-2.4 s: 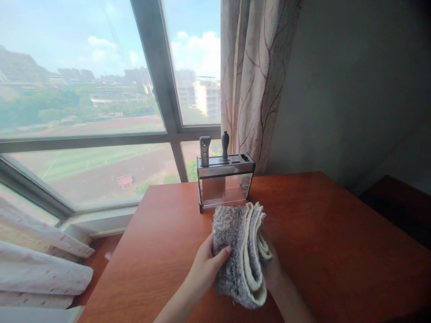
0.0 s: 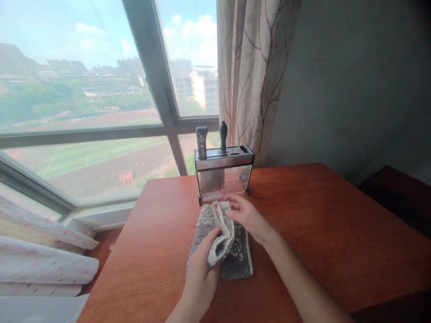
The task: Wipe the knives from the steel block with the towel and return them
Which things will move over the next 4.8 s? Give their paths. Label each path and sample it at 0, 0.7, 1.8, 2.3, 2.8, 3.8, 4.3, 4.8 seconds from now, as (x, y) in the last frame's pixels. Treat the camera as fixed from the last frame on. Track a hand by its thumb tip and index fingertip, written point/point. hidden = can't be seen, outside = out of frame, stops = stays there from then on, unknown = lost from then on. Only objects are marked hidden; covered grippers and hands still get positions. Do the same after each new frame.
grey fluffy towel: (221, 240) (219, 241) (223, 241) (224, 241) (256, 235) (280, 226) (279, 221) (279, 221)
steel knife block with knives: (224, 174) (224, 174) (224, 174) (224, 174) (224, 174) (224, 174) (236, 171) (247, 168)
left hand: (218, 256)/(221, 231) (236, 262)/(237, 235) (243, 259)/(243, 235) (247, 260)/(245, 232) (265, 272)/(256, 235) (202, 207)/(193, 190) unknown
right hand: (227, 212)/(224, 201) (239, 218)/(236, 217) (229, 210)/(229, 202) (234, 219)/(237, 202) (267, 218)/(265, 204) (278, 218)/(275, 204) (251, 183)/(253, 165) (264, 172)/(266, 157)

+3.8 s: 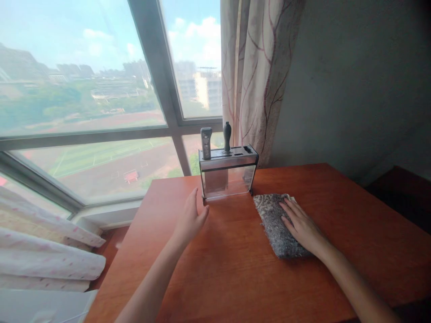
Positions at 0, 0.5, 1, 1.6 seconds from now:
steel knife block with knives: (228, 173) (240, 170) (251, 168) (280, 168)
right hand: (283, 218)/(279, 204) (255, 182)/(257, 165) (268, 172)/(270, 157) (299, 173)/(304, 158)

